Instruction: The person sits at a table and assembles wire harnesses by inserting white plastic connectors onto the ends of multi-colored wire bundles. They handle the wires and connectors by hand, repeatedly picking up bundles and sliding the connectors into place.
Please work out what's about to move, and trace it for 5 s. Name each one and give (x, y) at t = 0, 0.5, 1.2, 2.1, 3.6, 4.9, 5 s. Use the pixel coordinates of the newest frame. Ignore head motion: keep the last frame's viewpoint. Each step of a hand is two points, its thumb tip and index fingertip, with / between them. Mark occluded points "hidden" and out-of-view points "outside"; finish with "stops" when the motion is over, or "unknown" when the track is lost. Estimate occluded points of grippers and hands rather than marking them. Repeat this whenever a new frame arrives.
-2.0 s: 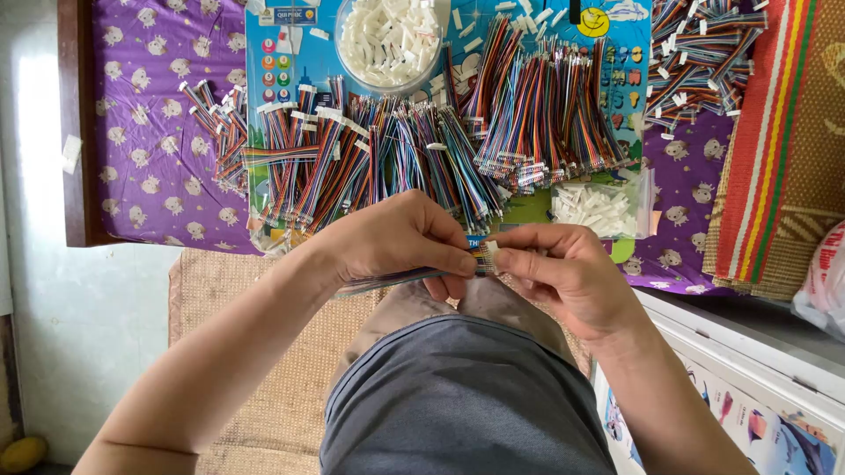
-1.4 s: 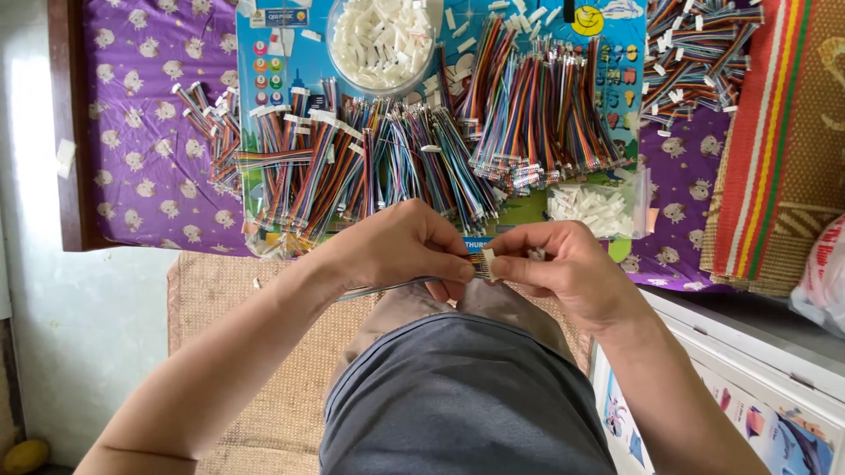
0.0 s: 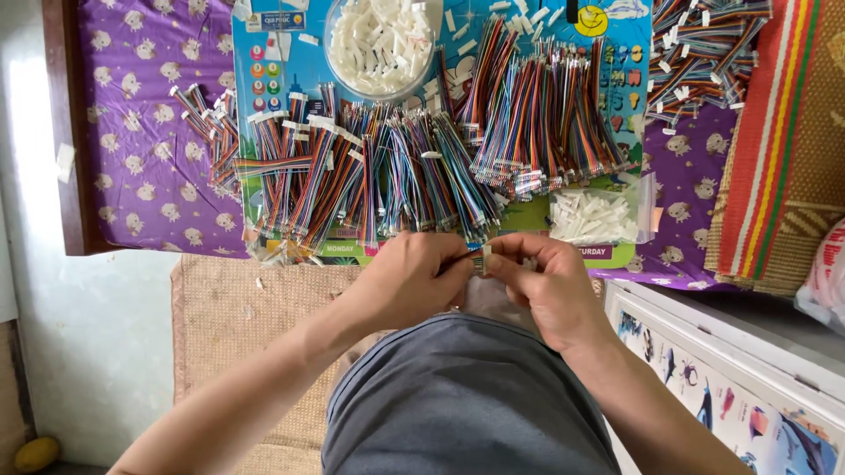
multicolored wire ribbon: (465, 260) (463, 262) (467, 251) (451, 250) (270, 165) stops
multicolored wire ribbon: hidden hidden hidden hidden (455, 187) (465, 200) (461, 204)
small white plastic connector: (486, 257) (484, 254) (486, 253) (469, 249) (310, 133) stops
left hand: (468, 265)/(461, 282) (466, 265)/(471, 287) (477, 264)/(475, 288) (450, 259)/(441, 270) (434, 196)/(443, 192) (485, 196)/(497, 208) (461, 165)/(478, 165)
right hand: (483, 259)/(482, 248) (480, 254)/(479, 245) (481, 257)/(480, 245) (468, 252)/(468, 244) (488, 226)/(477, 243) (483, 271)/(501, 296) (487, 273)/(511, 300)

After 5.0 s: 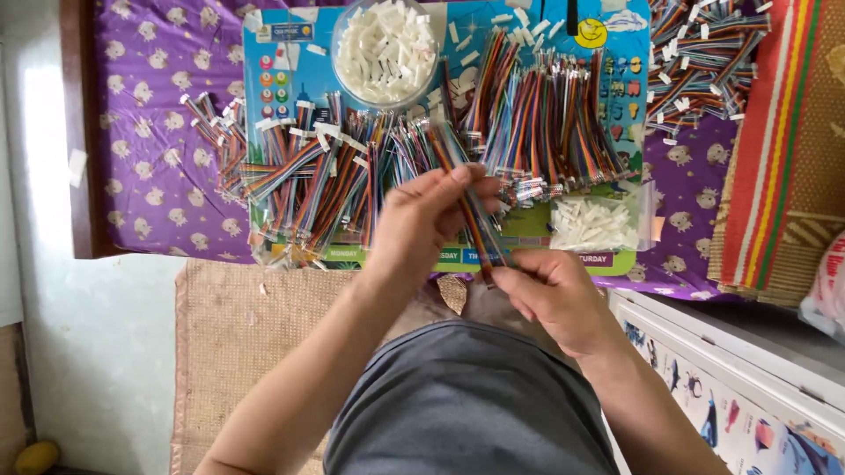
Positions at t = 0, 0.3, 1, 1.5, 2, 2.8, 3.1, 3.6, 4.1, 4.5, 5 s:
multicolored wire ribbon: (467, 208) (458, 211) (461, 279) (466, 285) (444, 279) (435, 288) (442, 296) (435, 299) (423, 302) (423, 298) (420, 295)
small white plastic connector: hidden hidden hidden hidden hidden hidden hidden (542, 251) (506, 273) stops
left hand: (468, 170)/(484, 170) (439, 145)/(459, 140) (520, 242)/(518, 250) (525, 246)/(523, 254) (497, 238)/(503, 240) (489, 251)/(496, 251) (495, 277)/(502, 276) (490, 273)/(492, 275) (487, 295)/(487, 295) stops
right hand: (493, 277)/(516, 303) (489, 289)/(494, 311) (520, 204)/(512, 212) (527, 212)/(510, 222) (535, 237)/(515, 195) (510, 251)/(500, 229) (504, 265)/(489, 247) (547, 253)/(526, 246) (518, 279)/(506, 262) (518, 280)/(501, 265) (515, 285)/(501, 271)

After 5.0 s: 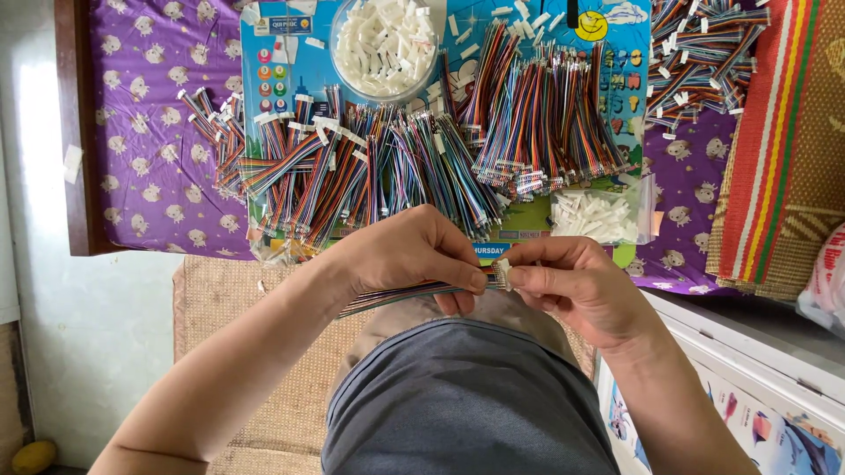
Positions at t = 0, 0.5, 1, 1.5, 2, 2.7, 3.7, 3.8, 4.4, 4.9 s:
multicolored wire ribbon: (420, 289) (415, 290) (416, 291) (412, 296) (478, 262) (286, 160) stops
multicolored wire ribbon: hidden hidden hidden hidden hidden hidden (500, 190) (481, 170) (473, 173) (466, 259)
small white plastic connector: (504, 272) (501, 268) (503, 272) (497, 262) (496, 260) (324, 129) stops
left hand: (485, 288)/(487, 290) (481, 284)/(485, 285) (486, 287)/(485, 288) (480, 275)/(484, 285) (482, 262)/(476, 279) (426, 237)/(433, 244) (513, 223)/(522, 244) (497, 221)/(538, 231) (502, 227)/(491, 251) (513, 205)/(509, 217)
right hand: (515, 279)/(501, 265) (507, 271)/(501, 261) (509, 279)/(500, 269) (489, 266)/(491, 256) (489, 267)/(490, 257) (492, 241)/(486, 235) (503, 243)/(496, 254) (511, 243)/(510, 259) (483, 265)/(486, 299) (547, 183)/(535, 243)

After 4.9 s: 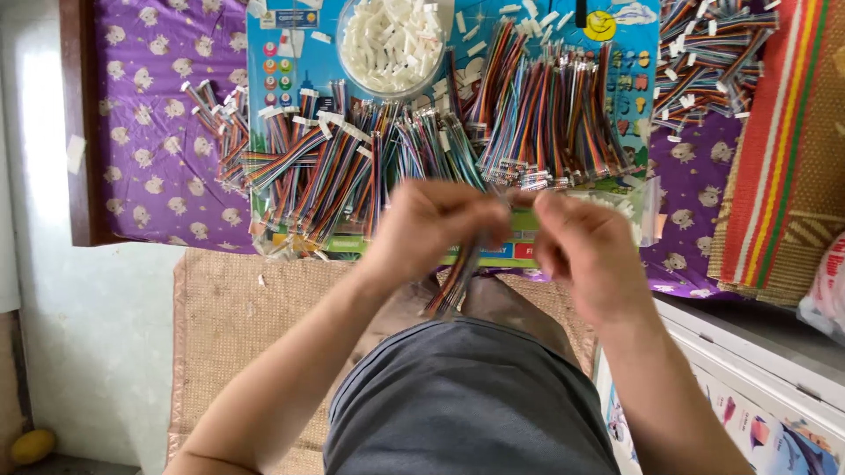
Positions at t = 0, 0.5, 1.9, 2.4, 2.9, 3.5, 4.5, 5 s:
multicolored wire ribbon: (462, 267) (456, 285) (453, 288) (445, 287) (423, 262) (411, 272) stops
left hand: (509, 213)/(506, 225) (507, 252)/(509, 255) (511, 253)/(508, 261) (494, 250)/(496, 249) (464, 234)/(472, 233) (472, 261)/(477, 263) (473, 269)/(475, 269) (474, 262)/(477, 261)
right hand: (544, 192)/(531, 251) (516, 210)/(510, 227) (504, 214)/(492, 239) (509, 236)/(494, 201) (492, 232)/(477, 194) (496, 250)/(483, 228) (502, 252)/(488, 233) (497, 252)/(485, 236)

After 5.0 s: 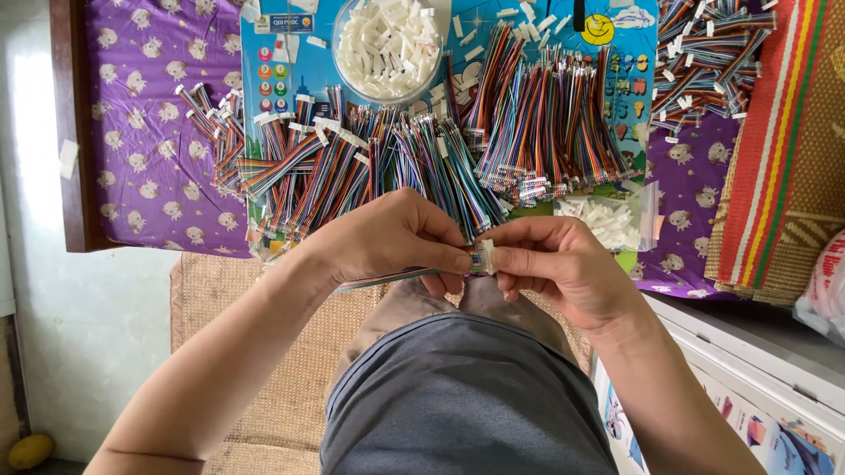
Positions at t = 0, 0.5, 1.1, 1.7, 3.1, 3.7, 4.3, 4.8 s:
multicolored wire ribbon: (407, 274) (405, 275) (409, 273) (415, 270) (280, 158) hidden hidden hidden
small white plastic connector: (487, 255) (488, 252) (489, 247) (488, 241) (317, 133) hidden hidden hidden
bunch of wire harnesses with white connectors: (296, 172) (296, 172) (296, 172) (296, 172) (296, 172) (296, 172) (295, 162) (279, 153)
left hand: (472, 270)/(476, 269) (469, 269)/(473, 268) (463, 245)/(470, 258) (467, 233)/(475, 251) (393, 205)/(404, 201) (346, 220)/(282, 137) (297, 193)/(254, 138) (291, 184)/(274, 161)
right hand: (496, 259)/(483, 242) (495, 255)/(487, 243) (490, 248)/(487, 239) (488, 242)/(487, 234) (469, 218)/(466, 208) (382, 243)/(375, 230) (361, 229)/(362, 206) (333, 215)/(327, 181)

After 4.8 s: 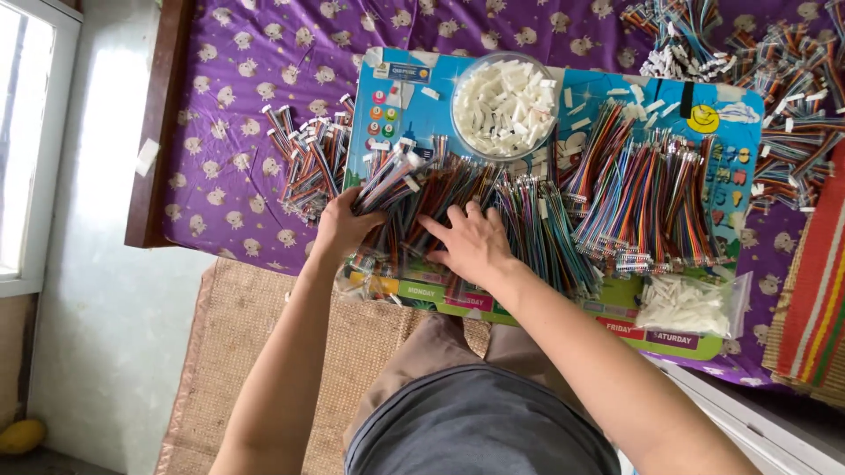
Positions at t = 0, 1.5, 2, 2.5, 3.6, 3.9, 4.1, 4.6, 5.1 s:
bunch of wire harnesses with white connectors: (380, 187) (292, 153) (314, 152) stops
pile of blue multicolored wire ribbons: (512, 230) (512, 230) (512, 230) (511, 236) (547, 234) (526, 244) stops
left hand: (387, 219)/(372, 194) (315, 183)/(289, 174) (333, 164)/(355, 154) (478, 248)/(446, 228) (567, 259)/(537, 228) (502, 256)/(484, 235) (444, 243)/(414, 214) (437, 252)/(408, 217) (401, 133)/(410, 131)
right hand: (428, 256)/(425, 222) (432, 242)/(434, 215) (577, 251)/(582, 248) (547, 286)/(583, 265) (595, 305)/(596, 275) (630, 274)/(616, 264) (579, 174)/(574, 163) (442, 131)/(463, 94) (459, 132)/(471, 110)

